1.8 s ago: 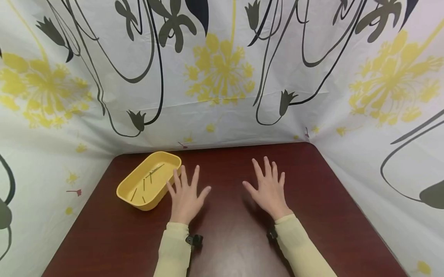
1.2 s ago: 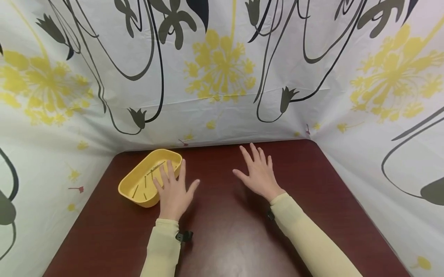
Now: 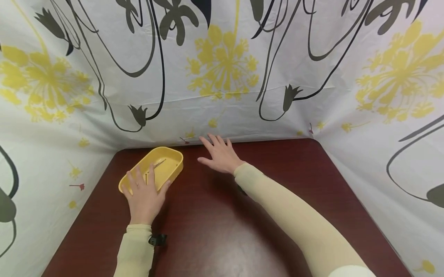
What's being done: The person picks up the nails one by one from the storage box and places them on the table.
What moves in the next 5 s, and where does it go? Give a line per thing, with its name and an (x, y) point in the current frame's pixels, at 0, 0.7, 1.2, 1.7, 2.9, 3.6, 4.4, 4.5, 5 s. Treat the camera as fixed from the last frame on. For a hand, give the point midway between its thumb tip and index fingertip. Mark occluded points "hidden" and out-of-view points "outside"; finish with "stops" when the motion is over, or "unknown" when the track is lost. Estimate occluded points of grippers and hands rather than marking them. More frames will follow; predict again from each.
yellow plastic storage box: (151, 175) (151, 175) (151, 175) (153, 175) (160, 177) (169, 177) (183, 178) (185, 178) (195, 178)
left hand: (164, 173) (150, 178) (146, 181) (143, 185) (148, 186) unknown
right hand: (203, 148) (182, 152) (179, 153) unknown

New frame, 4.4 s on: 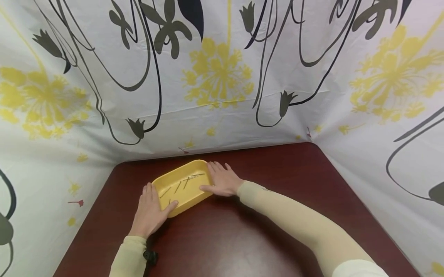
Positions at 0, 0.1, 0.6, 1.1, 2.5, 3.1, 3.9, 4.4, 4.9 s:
yellow plastic storage box: (182, 188) (184, 187) (195, 187) (204, 187) (227, 189) stops
left hand: (168, 193) (170, 193) (180, 192) (189, 191) (210, 193) unknown

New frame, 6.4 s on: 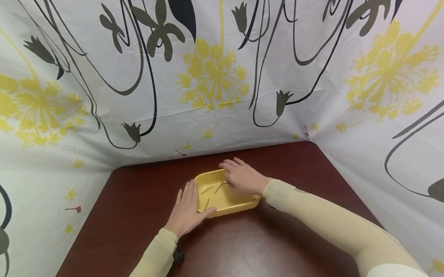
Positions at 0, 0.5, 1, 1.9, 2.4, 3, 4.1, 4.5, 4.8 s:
thin metal nail: (231, 184) (237, 178) (253, 171) (277, 178) (285, 185) (286, 188) (289, 188) stops
right hand: (233, 182) (246, 177) (261, 173) (286, 181) (294, 188) (295, 190) (276, 170) (261, 165) (251, 164)

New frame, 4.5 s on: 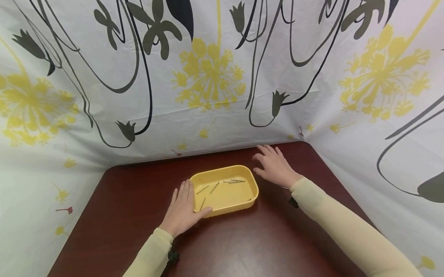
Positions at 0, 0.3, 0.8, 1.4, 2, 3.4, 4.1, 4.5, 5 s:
thin metal nail: (237, 180) (237, 180) (237, 180) hidden hidden (229, 180) (228, 179) (229, 177) (238, 171)
right hand: (258, 165) (247, 164) (235, 169) (238, 177) (239, 180) (239, 181) (237, 178) (235, 176) (243, 172)

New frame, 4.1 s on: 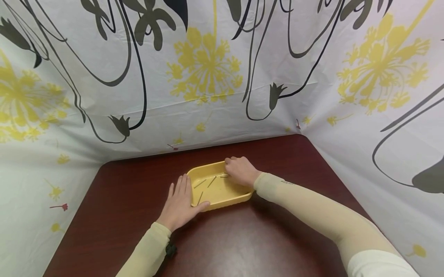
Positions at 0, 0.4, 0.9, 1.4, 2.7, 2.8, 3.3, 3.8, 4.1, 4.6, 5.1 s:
thin metal nail: (225, 174) (226, 172) (235, 166) (251, 163) (280, 172) (280, 173) (280, 177) stops
right hand: (234, 173) (232, 170) (240, 166) (255, 161) (287, 173) (288, 174) (286, 176) (287, 175) (286, 172) (275, 160) (262, 152)

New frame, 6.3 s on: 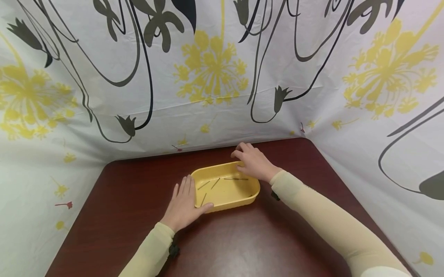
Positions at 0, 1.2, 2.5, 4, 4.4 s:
thin metal nail: (241, 178) (241, 178) (234, 178) (245, 164) (257, 159)
right hand: (238, 163) (241, 178) (238, 178) (250, 164) (263, 161)

